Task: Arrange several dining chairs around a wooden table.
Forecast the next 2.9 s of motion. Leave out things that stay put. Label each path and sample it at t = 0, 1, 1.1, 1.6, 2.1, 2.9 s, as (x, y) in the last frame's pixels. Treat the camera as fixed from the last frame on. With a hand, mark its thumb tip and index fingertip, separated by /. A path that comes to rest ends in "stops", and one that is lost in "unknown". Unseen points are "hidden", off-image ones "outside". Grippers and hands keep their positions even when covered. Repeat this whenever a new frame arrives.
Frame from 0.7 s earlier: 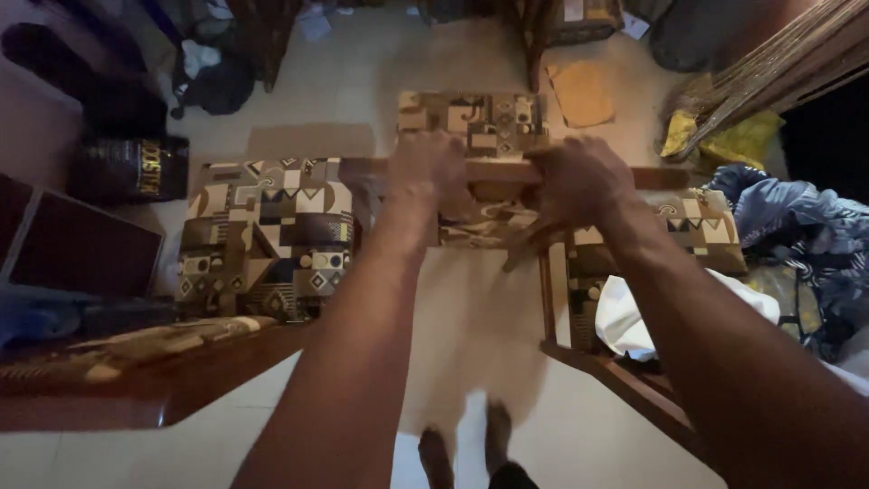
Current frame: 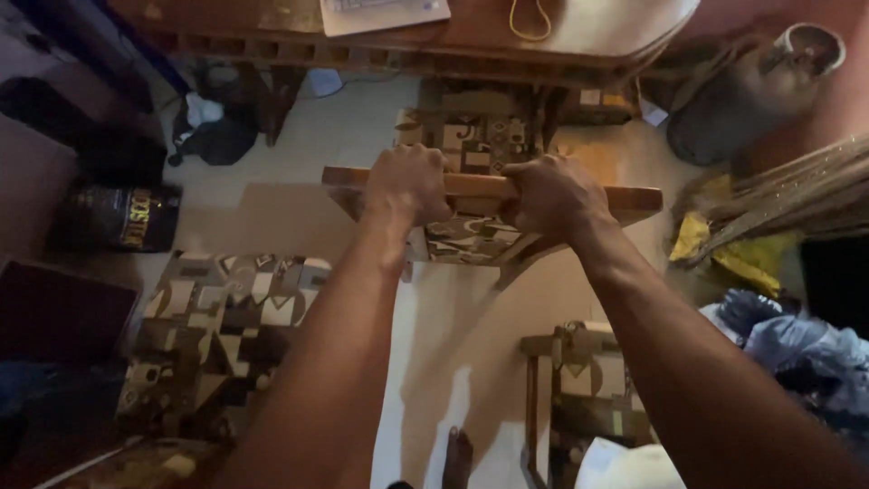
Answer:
wooden dining chair with patterned cushion: (478, 201) (480, 40) (484, 31) (495, 13) stops
left hand: (435, 205)/(437, 176) (450, 25)/(450, 14) (460, 28)/(452, 10) (472, 10)/outside (474, 8)/outside (478, 13)/(467, 2)
right hand: (510, 209)/(508, 193) (515, 39)/(518, 20) (509, 26)/(527, 8) (508, 1)/outside (505, 10)/outside outside

